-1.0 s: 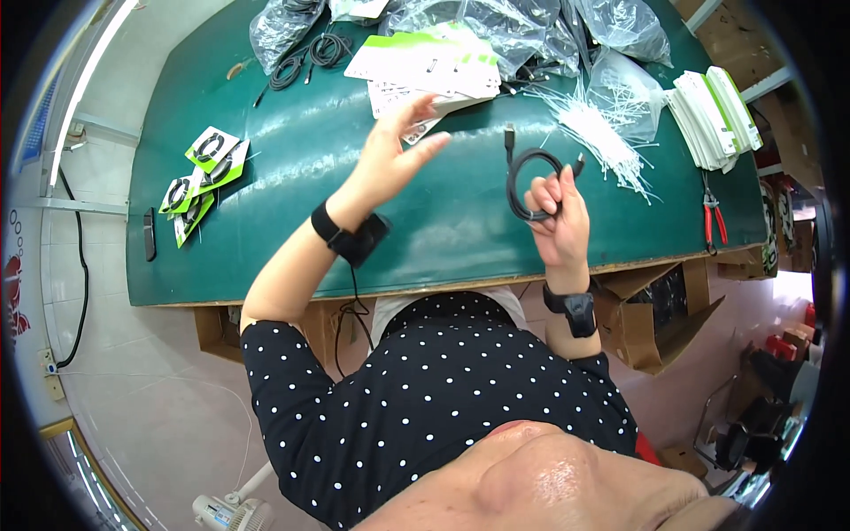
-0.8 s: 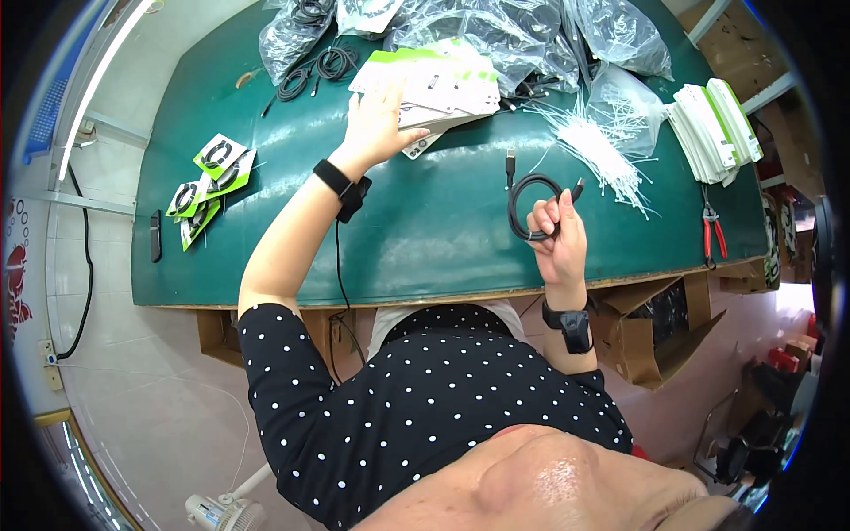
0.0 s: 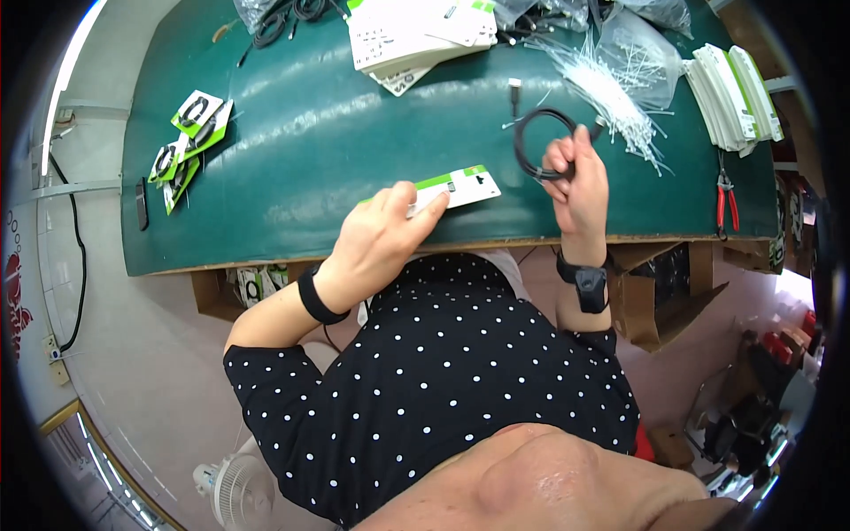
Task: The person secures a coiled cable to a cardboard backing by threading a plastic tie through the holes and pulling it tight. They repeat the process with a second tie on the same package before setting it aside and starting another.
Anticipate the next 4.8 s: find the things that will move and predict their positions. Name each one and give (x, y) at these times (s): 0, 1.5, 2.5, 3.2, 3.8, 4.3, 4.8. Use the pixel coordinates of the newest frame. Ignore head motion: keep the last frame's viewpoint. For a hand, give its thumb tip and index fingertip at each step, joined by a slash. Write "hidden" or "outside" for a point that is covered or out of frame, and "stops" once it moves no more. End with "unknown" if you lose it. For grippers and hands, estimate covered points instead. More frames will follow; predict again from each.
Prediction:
coiled black cable: (547, 143) (420, 214) (411, 217) (413, 216) (397, 189) hidden hidden
green and white backing card: (438, 194) (410, 224) (415, 229) (418, 226) (423, 199) (357, 154) (363, 151)
white plastic zip tie: hidden hidden hidden hidden hidden (482, 143) (395, 180)
left hand: (410, 220)/(434, 196) (433, 252)/(426, 245) (418, 253)/(413, 245) (409, 253)/(418, 244) (387, 219)/(385, 212) (337, 178)/(329, 164) (349, 176)/(339, 160)
right hand: (587, 132)/(571, 158) (443, 243)/(443, 232) (457, 255)/(441, 228) (451, 253)/(445, 238) (537, 96)/(552, 96) (478, 135)/(480, 131) (398, 186)/(398, 179)

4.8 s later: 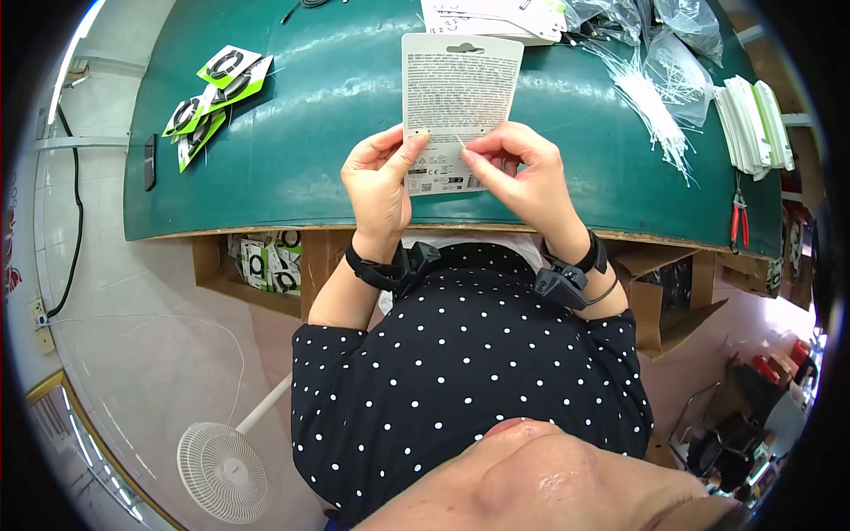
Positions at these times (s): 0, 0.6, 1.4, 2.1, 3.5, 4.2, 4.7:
green and white backing card: (457, 113) (469, 115) (500, 120) (501, 131) (508, 238) (516, 228) (517, 241)
white plastic zip tie: (469, 151) (462, 154) (483, 161) (481, 154) (509, 191) (511, 217) (511, 215)
left hand: (418, 141)/(408, 124) (433, 137)/(427, 121) (463, 150)/(454, 130) (465, 155)/(458, 142) (504, 217)/(501, 201) (507, 216)/(503, 195) (513, 227)/(511, 208)
right hand: (472, 158)/(472, 152) (470, 165)/(475, 163) (491, 175)/(493, 173) (490, 165)/(493, 160) (509, 208)/(510, 200) (516, 217)/(515, 207) (517, 201)/(511, 189)

